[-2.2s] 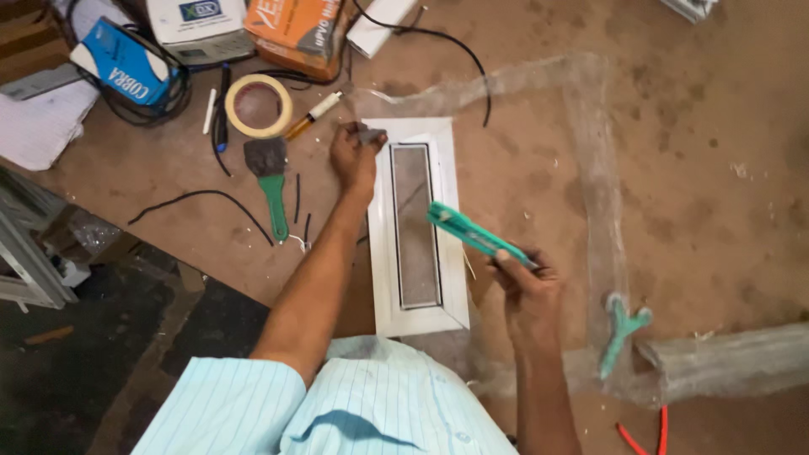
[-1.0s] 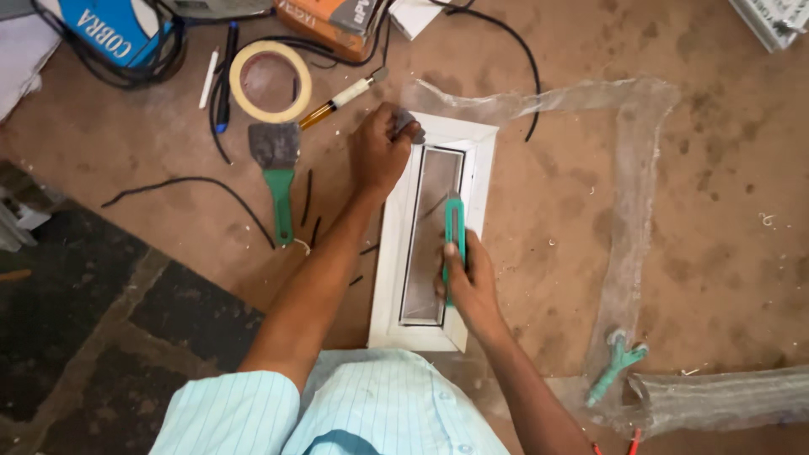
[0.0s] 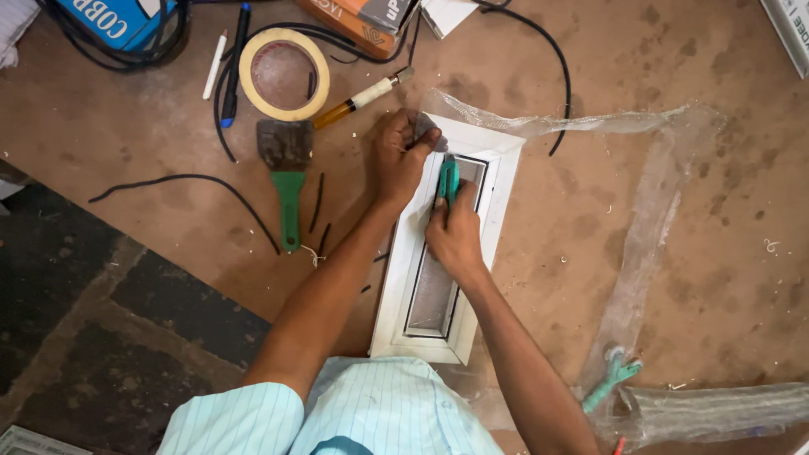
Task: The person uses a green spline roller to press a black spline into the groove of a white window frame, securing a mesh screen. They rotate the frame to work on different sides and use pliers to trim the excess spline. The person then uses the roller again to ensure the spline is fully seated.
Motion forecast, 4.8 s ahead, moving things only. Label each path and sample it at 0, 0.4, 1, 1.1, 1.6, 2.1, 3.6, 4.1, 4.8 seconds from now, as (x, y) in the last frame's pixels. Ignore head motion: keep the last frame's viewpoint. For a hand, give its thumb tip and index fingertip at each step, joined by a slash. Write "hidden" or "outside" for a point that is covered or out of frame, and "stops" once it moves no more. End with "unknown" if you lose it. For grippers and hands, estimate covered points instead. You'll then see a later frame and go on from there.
green utility knife: (446, 196) (448, 205) (450, 216) (451, 218) (447, 240) (442, 263) (430, 276) (509, 288) (521, 236)
white window frame with mesh screen: (446, 244) (444, 247) (442, 247) (443, 248) (443, 245) (444, 237) hidden (441, 247) (449, 225)
right hand: (437, 201)/(451, 190) (443, 204)/(460, 186) (440, 209)/(452, 205) (442, 215)/(453, 212) (439, 234)/(448, 233) (435, 258)/(447, 257) (428, 284)/(438, 278) (495, 278)/(502, 278) (500, 234)/(514, 228)

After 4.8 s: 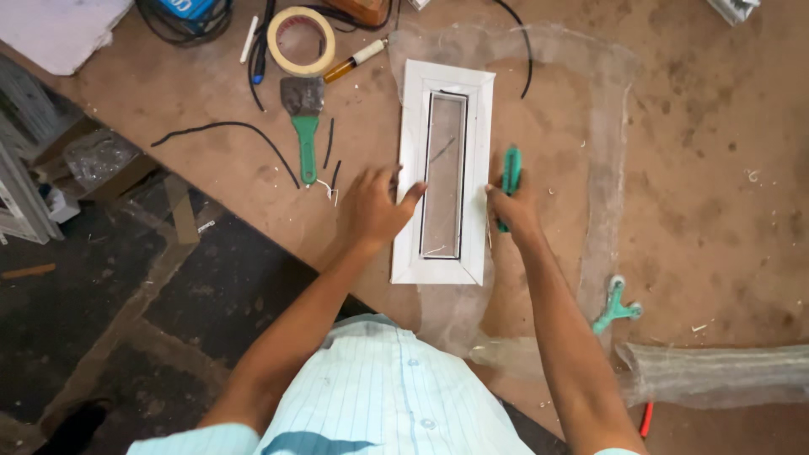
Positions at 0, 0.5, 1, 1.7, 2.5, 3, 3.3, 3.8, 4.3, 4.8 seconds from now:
green utility knife: (508, 187) (537, 256) (505, 220) (440, 204) (444, 213) (513, 208) (513, 194) (515, 165) (487, 164) (456, 179)
white window frame with mesh screen: (444, 174) (440, 184) (450, 174) (446, 176) (450, 178) (455, 177) (460, 169) (461, 137) stops
left hand: (423, 194)/(398, 175) (403, 149)/(412, 147) (434, 166)/(423, 155) (416, 158)/(417, 157) (421, 165)/(421, 163) (432, 183)/(432, 179) (437, 166)/(439, 165) (439, 144)/(435, 145) (435, 139)/(434, 143) (433, 141)/(432, 144)
right hand: (489, 185)/(502, 182) (521, 246)/(529, 247) (499, 206)/(494, 213) (433, 195)/(439, 200) (441, 212)/(451, 211) (498, 208)/(515, 204) (486, 201)/(506, 199) (499, 164)/(512, 164) (481, 169)/(484, 167) (450, 165)/(451, 150)

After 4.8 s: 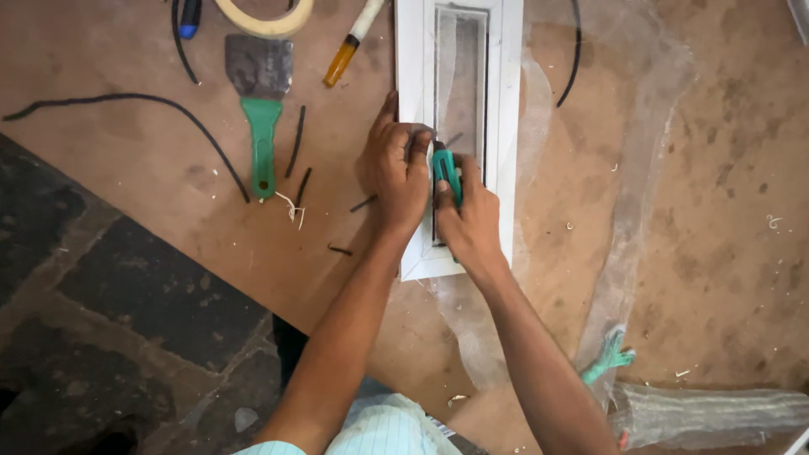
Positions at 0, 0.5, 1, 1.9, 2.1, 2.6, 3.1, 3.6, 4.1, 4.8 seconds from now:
green utility knife: (449, 196) (449, 197) (450, 183) (447, 169) (448, 171) (447, 177) (446, 193) (449, 185) (449, 174) (445, 172)
left hand: (424, 130)/(422, 134) (422, 128)/(417, 131) (421, 128)/(417, 129) (419, 133)/(419, 130) (419, 131)/(418, 128) (413, 124)/(415, 127) (404, 128)/(407, 111) (419, 122)/(418, 126) (426, 123)/(417, 122) (418, 119)/(417, 124)
right hand: (444, 176)/(448, 152) (442, 179)/(449, 169) (443, 169)/(452, 158) (439, 173)/(457, 170) (443, 178)/(460, 173) (444, 192)/(460, 186) (444, 212)/(459, 201) (445, 192)/(458, 188) (445, 178)/(457, 175) (441, 186)/(457, 180)

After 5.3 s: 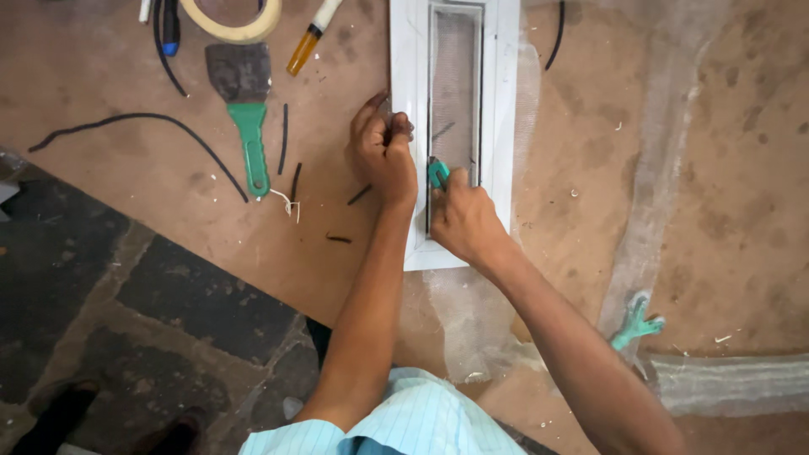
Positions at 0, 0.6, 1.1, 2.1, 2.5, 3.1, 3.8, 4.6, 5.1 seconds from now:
green utility knife: (441, 181) (440, 225) (433, 270) (502, 227) (546, 178) (468, 236) (443, 244) (437, 225) (436, 232)
white window frame with mesh screen: (454, 120) (462, 130) (478, 152) (462, 148) (449, 116) (453, 107) (459, 110) (446, 100) (455, 103)
left hand: (400, 120)/(401, 127) (394, 130)/(397, 125) (393, 117)/(395, 122) (415, 233)/(403, 228) (430, 207)/(408, 197) (422, 189)/(420, 189) (425, 177)/(424, 175) (414, 155)/(412, 162) (406, 153)/(413, 164)
right hand: (439, 195)/(456, 188) (438, 244)/(449, 238) (426, 262)/(440, 258) (478, 229)/(499, 217) (517, 186)/(545, 181) (459, 232)/(470, 227) (436, 226)/(445, 222) (433, 235)/(448, 229) (432, 246)/(449, 237)

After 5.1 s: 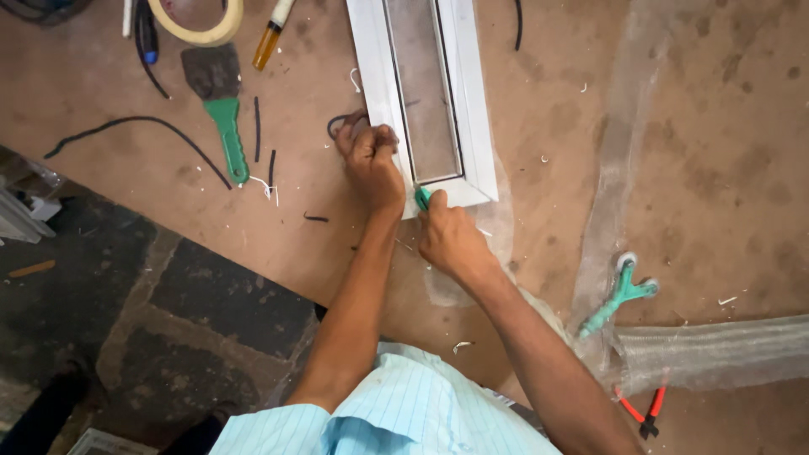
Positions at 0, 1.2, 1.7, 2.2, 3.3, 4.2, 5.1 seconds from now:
green utility knife: (426, 205) (568, 378) (538, 387) (541, 334) (508, 287) (517, 260) (628, 399)
white window frame with mesh screen: (422, 78) (457, 97) (480, 147) (483, 148) (481, 151) (506, 155) (389, 60)
left hand: (384, 132)/(393, 142) (440, 230)/(449, 224) (511, 235)/(501, 235) (489, 251)/(502, 227) (503, 221)/(500, 215) (504, 235)/(524, 231) (352, 185)/(345, 169)
right hand: (423, 219)/(439, 208) (594, 359)/(571, 352) (564, 372)/(539, 359) (534, 324)/(553, 312) (499, 292)/(515, 275) (507, 263)/(524, 262) (606, 406)/(621, 362)

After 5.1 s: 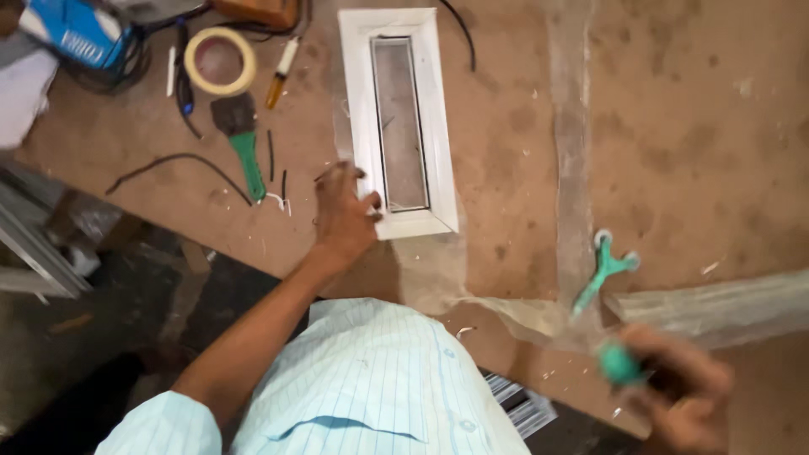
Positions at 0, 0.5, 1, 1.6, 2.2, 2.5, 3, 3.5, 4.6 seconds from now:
green utility knife: (624, 368) (466, 133) (489, 198) (465, 243) (436, 180) (426, 186) (430, 188) (428, 192) (431, 207)
white window frame with mesh screen: (401, 123) (390, 106) (458, 134) (477, 151) (482, 155) (487, 156) (493, 160) (489, 163) (480, 204)
left hand: (379, 220)/(372, 207) (371, 190)/(339, 158) (381, 159)/(384, 130) (393, 153)/(371, 127) (402, 153)/(390, 139) (399, 151)/(393, 153) (402, 153)/(390, 151) (400, 145)/(394, 142) (400, 176)/(386, 165)
right hand: (606, 376)/(614, 337) (430, 140)/(458, 121) (454, 194)/(469, 203) (441, 225)/(448, 228) (422, 154)/(420, 158) (414, 163)/(419, 172) (417, 166)/(425, 175) (415, 167)/(427, 175) (411, 184)/(421, 195)

